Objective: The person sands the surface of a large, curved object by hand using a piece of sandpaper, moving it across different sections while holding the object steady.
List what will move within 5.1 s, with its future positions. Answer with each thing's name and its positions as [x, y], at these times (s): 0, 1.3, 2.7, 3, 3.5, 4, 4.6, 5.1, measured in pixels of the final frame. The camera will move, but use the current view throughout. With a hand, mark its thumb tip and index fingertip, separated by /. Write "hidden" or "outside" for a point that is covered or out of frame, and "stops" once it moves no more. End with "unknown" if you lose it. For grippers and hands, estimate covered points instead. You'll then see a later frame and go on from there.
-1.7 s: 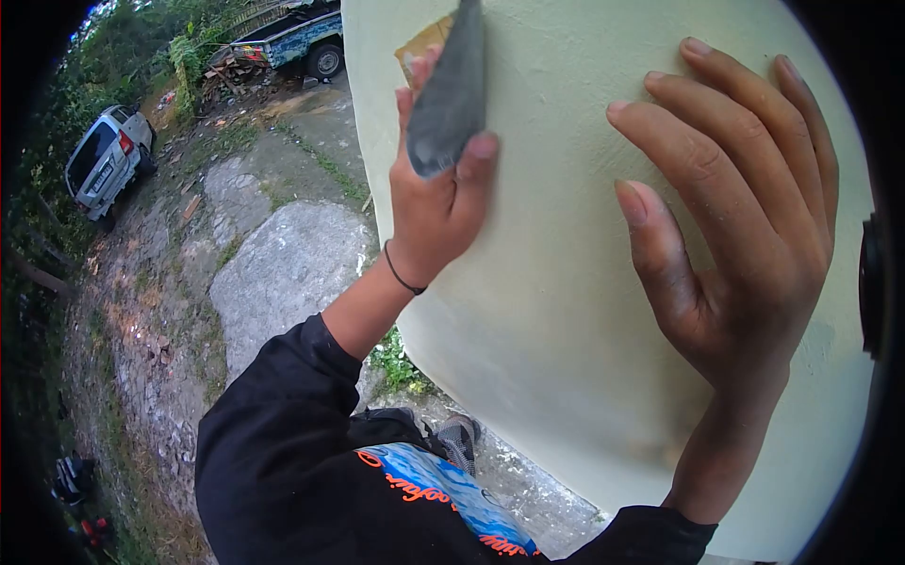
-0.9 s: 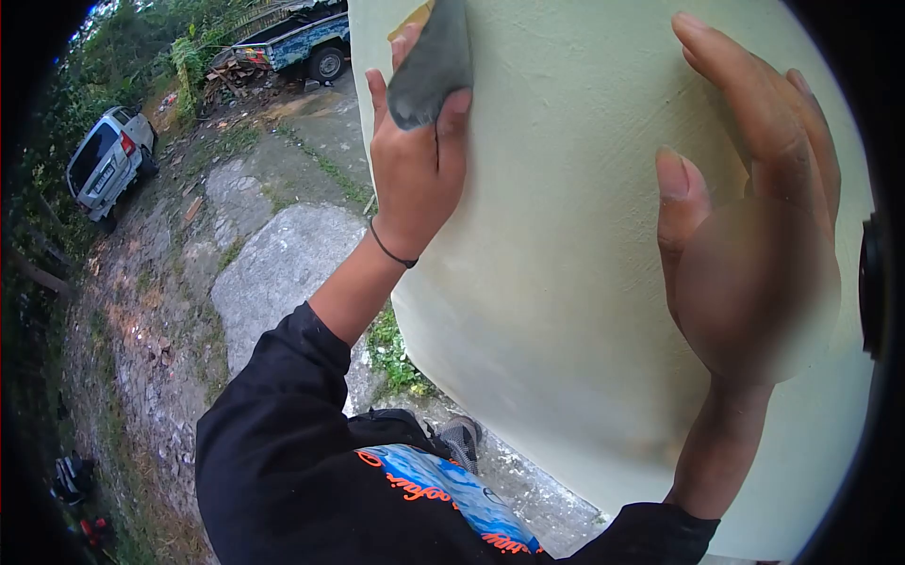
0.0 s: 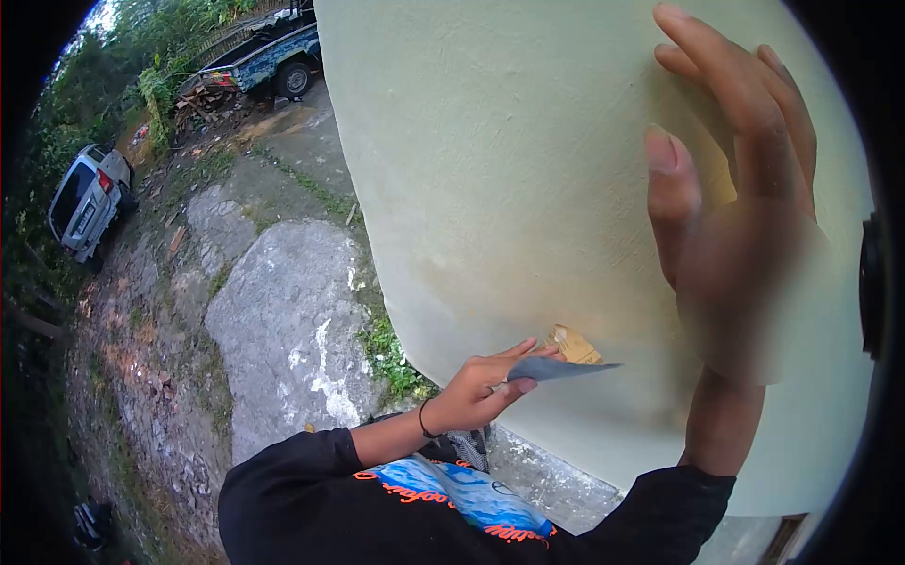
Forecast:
grey and tan sandpaper sheet: [564, 360] [566, 441] [750, 365] hidden hidden hidden [757, 327] [720, 338]
left hand: [531, 379]/[553, 362] [482, 400]/[474, 414] unknown
right hand: [665, 145]/[666, 38] [600, 454]/[598, 426] [754, 354]/[789, 329] unknown

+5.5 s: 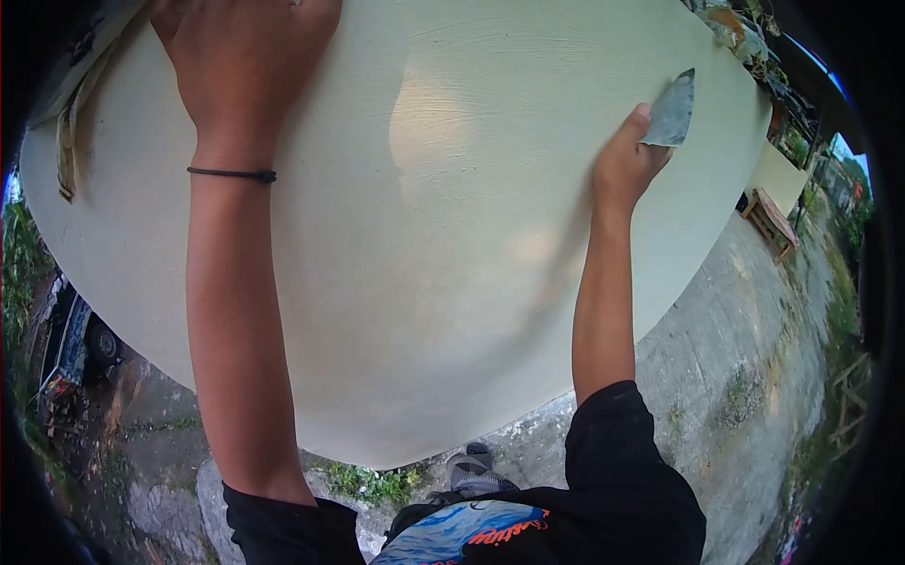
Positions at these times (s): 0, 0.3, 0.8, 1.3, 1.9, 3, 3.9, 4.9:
grey and tan sandpaper sheet: [672, 112] [625, 65] [618, 56] [629, 48] [644, 79] [576, 187] [546, 247] [578, 288]
right hand: [625, 111]/[646, 88] [593, 93]/[595, 57] [588, 87]/[593, 52] [591, 78]/[581, 47] [600, 94]/[614, 59] [546, 217]/[563, 176] [531, 258]/[555, 220] [604, 311]/[596, 261]

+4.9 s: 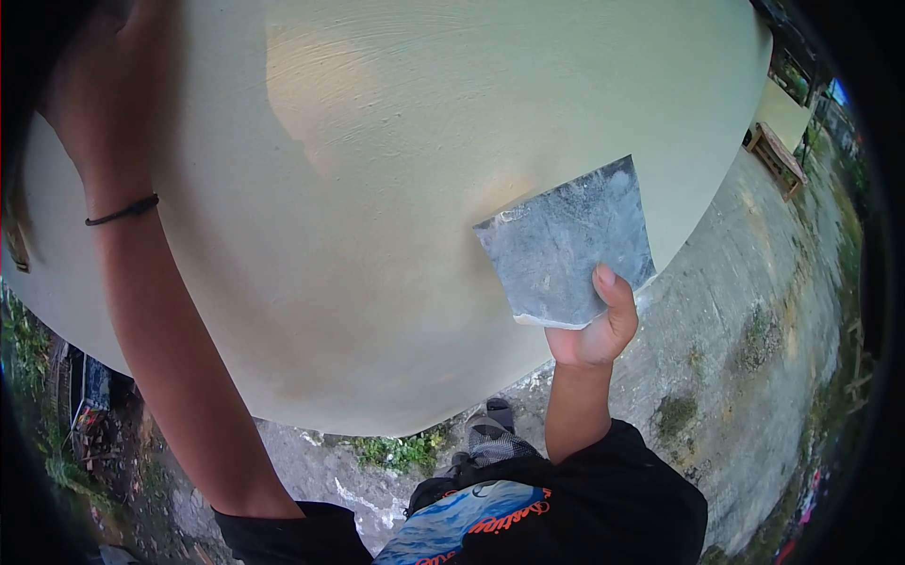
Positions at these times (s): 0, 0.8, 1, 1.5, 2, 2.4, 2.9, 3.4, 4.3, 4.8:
grey and tan sandpaper sheet: [568, 243] [542, 204] [546, 196] [530, 206] [518, 228] [514, 230] [554, 190] [541, 196] [547, 193] [549, 194]
right hand: [602, 272]/[590, 208] [523, 221]/[528, 223] [525, 219]/[534, 198] [512, 206]/[531, 184] [498, 222]/[513, 192] [500, 220]/[507, 195] [524, 191]/[527, 174] [517, 191]/[520, 195] [524, 184]/[525, 188] [530, 182]/[529, 193]

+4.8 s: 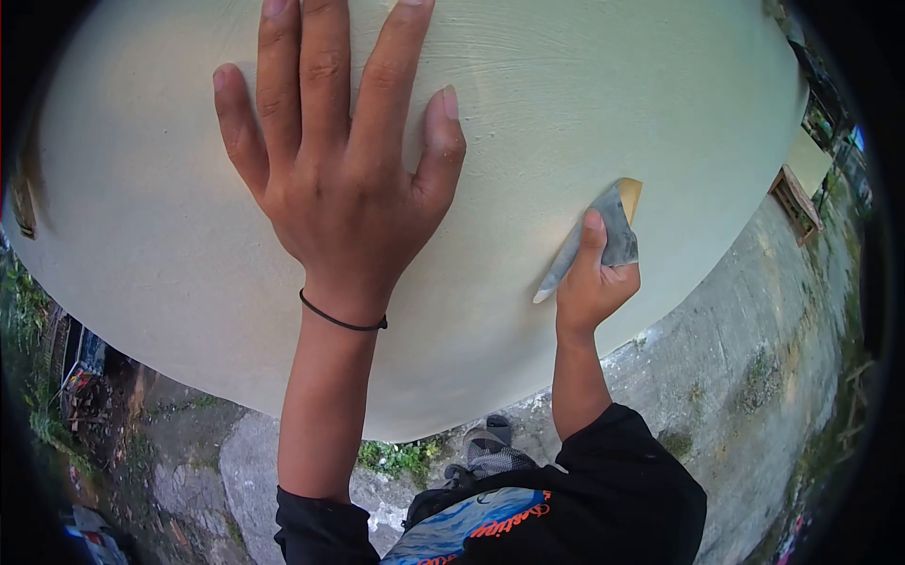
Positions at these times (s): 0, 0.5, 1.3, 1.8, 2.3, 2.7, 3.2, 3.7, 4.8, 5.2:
grey and tan sandpaper sheet: [605, 232] [590, 240] [577, 239] [640, 209] [600, 212] [685, 107] [536, 43] outside [295, 148] outside
left hand: [435, 92]/[423, 13] [418, 98]/[392, 22] [416, 97]/[392, 22] unknown
right hand: [590, 218]/[585, 227] [576, 229]/[571, 235] [570, 224]/[570, 226] [630, 206]/[646, 183] [556, 237]/[592, 190] [635, 107]/[665, 60] [504, 73]/outside outside [312, 215]/[223, 194] [308, 89]/[242, 44]

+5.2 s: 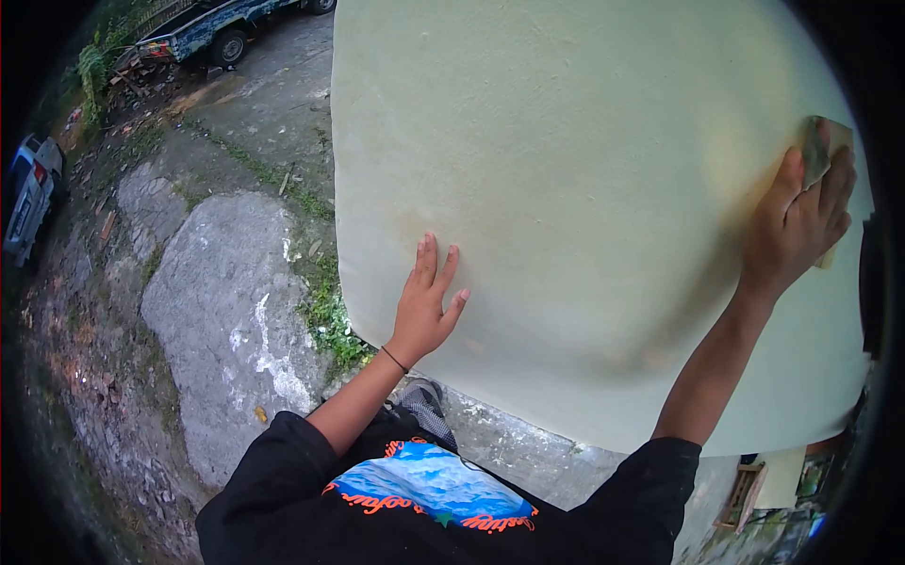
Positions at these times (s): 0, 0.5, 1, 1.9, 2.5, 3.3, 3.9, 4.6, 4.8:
grey and tan sandpaper sheet: [823, 172] [441, 350] [388, 313] [384, 86] [424, 129] [455, 147] [413, 72] [471, 219] [448, 57]
left hand: [466, 292]/[455, 246] [420, 347]/[412, 315] [386, 326]/[397, 318] [418, 132]/[391, 85] [444, 175]/[426, 125] [472, 192]/[460, 141] [444, 133]/[418, 85] [462, 232]/[466, 185] [469, 125]/[459, 65]
right hand: [765, 150]/[778, 102] [449, 337]/[440, 325] [642, 358]/[665, 351] [663, 351]/[693, 354] [661, 352]/[692, 355] [654, 348]/[690, 352] stops

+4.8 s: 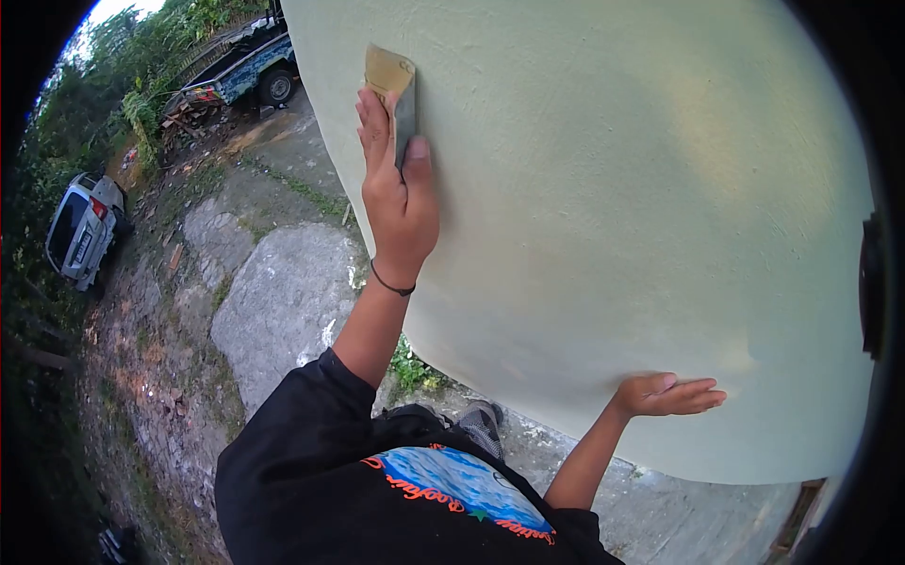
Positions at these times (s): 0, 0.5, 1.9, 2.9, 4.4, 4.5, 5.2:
grey and tan sandpaper sheet: [392, 99] [402, 105] [455, 221] [406, 172] [365, 201] [337, 150] [378, 195]
left hand: [431, 160]/[405, 104] [440, 168]/[417, 110] [462, 250]/[446, 206] [425, 207]/[402, 169] [387, 215]/[360, 188] [367, 170]/[337, 143] [403, 217]/[375, 181]

